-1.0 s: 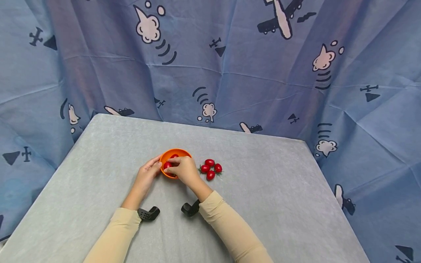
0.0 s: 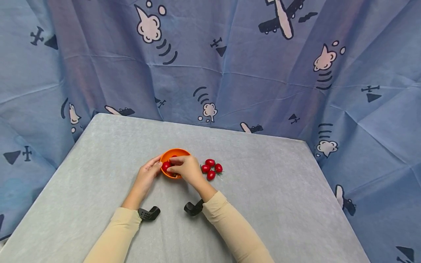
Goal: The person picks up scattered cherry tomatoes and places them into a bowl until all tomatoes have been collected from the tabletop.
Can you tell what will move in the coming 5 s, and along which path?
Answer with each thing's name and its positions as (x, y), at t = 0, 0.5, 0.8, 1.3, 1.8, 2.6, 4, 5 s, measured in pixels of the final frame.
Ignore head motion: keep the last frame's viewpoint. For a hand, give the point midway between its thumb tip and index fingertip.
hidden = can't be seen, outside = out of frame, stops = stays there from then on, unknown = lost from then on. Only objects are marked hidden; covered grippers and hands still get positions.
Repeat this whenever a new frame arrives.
right hand: (176, 164) (185, 164) (194, 164) (213, 163) (229, 161) (232, 163) (224, 165) (224, 164)

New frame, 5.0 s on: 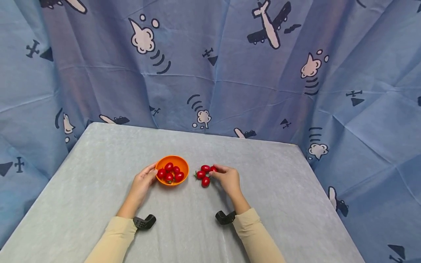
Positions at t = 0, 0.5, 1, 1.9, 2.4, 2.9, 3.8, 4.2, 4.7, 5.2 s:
red cherry tomato: (213, 169) (205, 168) (196, 168) (184, 166) (174, 163) (169, 160) (165, 164) stops
right hand: (219, 168) (211, 165) (202, 167) (189, 164) (180, 161) (175, 159) (171, 161) (171, 161) (172, 162) (187, 160)

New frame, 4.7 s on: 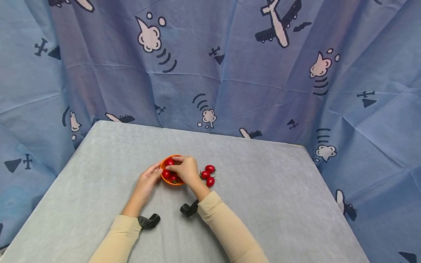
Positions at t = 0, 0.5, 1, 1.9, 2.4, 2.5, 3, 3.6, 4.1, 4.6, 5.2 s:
right hand: (176, 162) (192, 159) (211, 166) (223, 175) (221, 177) (220, 177) (218, 177) (217, 179) (217, 178) (217, 178) (220, 175)

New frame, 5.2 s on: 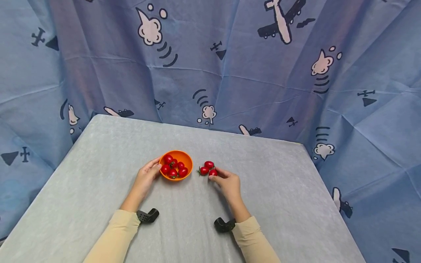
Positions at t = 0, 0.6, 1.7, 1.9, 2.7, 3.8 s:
red cherry tomato: (213, 172) (212, 170) (198, 162) (197, 160) (193, 160) (180, 161)
right hand: (219, 171) (219, 169) (205, 160) (202, 159) (198, 159) (186, 160)

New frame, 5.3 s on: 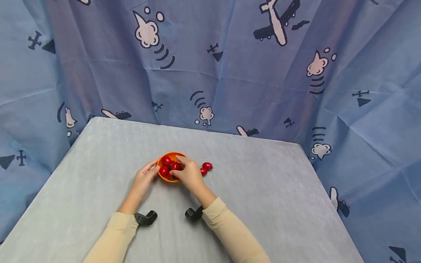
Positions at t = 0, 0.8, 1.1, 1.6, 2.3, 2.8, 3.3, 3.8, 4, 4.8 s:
right hand: (181, 164) (203, 165) (205, 166) (207, 168) (208, 169) (208, 170) (204, 171) (205, 170) (205, 169) (204, 166)

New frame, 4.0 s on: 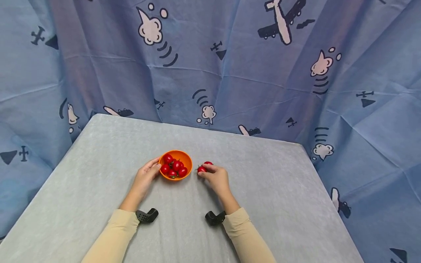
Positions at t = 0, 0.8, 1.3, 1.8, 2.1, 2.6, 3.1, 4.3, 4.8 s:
red cherry tomato: (201, 169) (199, 166) (199, 163) (198, 163) (197, 163) (191, 158) (186, 155) (176, 156) (176, 157)
right hand: (207, 168) (205, 165) (205, 162) (204, 162) (203, 161) (198, 157) (192, 154) (182, 154) (182, 155)

